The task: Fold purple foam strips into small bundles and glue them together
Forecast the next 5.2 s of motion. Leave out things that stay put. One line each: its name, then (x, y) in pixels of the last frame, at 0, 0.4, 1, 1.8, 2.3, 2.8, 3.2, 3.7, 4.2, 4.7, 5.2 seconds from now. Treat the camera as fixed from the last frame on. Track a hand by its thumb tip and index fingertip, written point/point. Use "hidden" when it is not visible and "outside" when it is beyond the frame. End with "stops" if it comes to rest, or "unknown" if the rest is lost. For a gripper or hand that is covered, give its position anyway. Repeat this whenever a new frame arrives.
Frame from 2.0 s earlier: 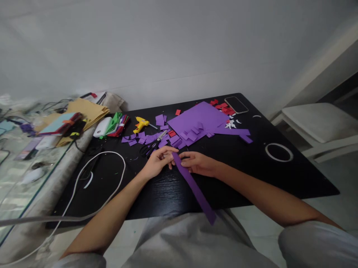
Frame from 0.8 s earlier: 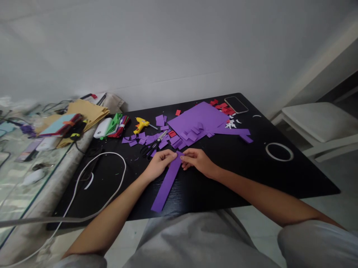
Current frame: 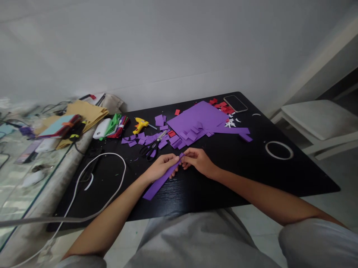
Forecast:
long purple foam strip: (163, 178) (162, 177) (156, 182) (161, 180) (160, 180) (159, 180) (159, 179) (159, 180) stops

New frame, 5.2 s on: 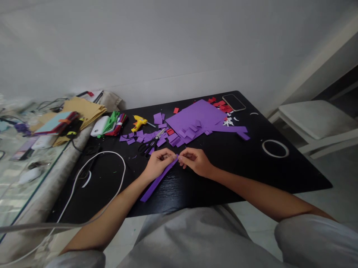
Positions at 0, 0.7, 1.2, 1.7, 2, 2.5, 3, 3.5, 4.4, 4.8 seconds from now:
long purple foam strip: (159, 179) (161, 178) (161, 178) (161, 178) (162, 177) (165, 174) (165, 175) (167, 172) (169, 170) (170, 168)

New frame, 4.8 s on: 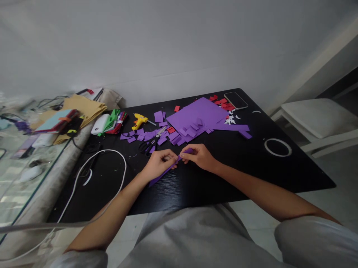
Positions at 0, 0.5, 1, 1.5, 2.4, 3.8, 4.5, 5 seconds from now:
long purple foam strip: (171, 167) (171, 165) (173, 162) (175, 158) (175, 159) (178, 156) (181, 152) (183, 149)

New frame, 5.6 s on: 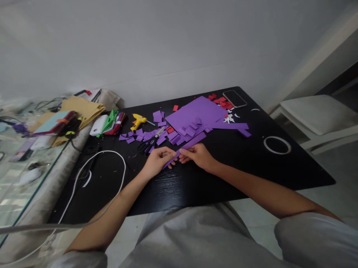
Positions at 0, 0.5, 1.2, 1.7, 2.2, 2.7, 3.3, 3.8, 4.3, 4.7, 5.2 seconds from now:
long purple foam strip: (184, 149) (184, 149) (182, 151) (181, 154) (179, 155) (177, 158) (173, 167) (171, 168) (178, 155) (181, 152) (184, 149)
right hand: (179, 151)/(179, 155) (179, 151)/(179, 155) (178, 154)/(180, 154) (177, 154)/(178, 154) (180, 150)/(180, 149) (184, 143)/(183, 145) (179, 153)/(179, 153) (182, 147)/(182, 149) (190, 135)/(192, 137) (178, 152)/(182, 157) (179, 150)/(179, 155)

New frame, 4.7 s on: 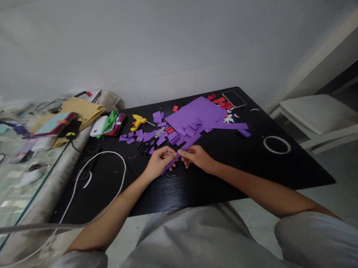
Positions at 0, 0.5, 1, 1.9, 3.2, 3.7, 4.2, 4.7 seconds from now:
long purple foam strip: (181, 153) (183, 150) (184, 149) (185, 149) (191, 143) (192, 142) (196, 141) (197, 140)

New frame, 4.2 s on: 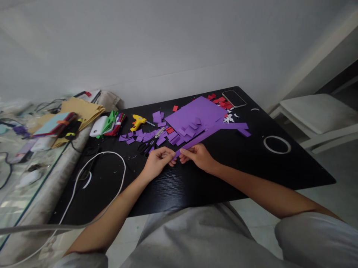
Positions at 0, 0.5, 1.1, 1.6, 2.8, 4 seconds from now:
long purple foam strip: (196, 141) (197, 140) (195, 140) (184, 146) (176, 163) (175, 160)
left hand: (177, 154)/(175, 156) (175, 153)/(173, 155) (177, 153)/(175, 155) (177, 156)/(175, 159) (180, 157)/(178, 161) (182, 157)/(179, 164)
right hand: (179, 150)/(180, 154) (181, 148)/(181, 152) (179, 150)/(180, 154) (182, 146)/(185, 149) (177, 154)/(178, 156) (179, 151)/(180, 156)

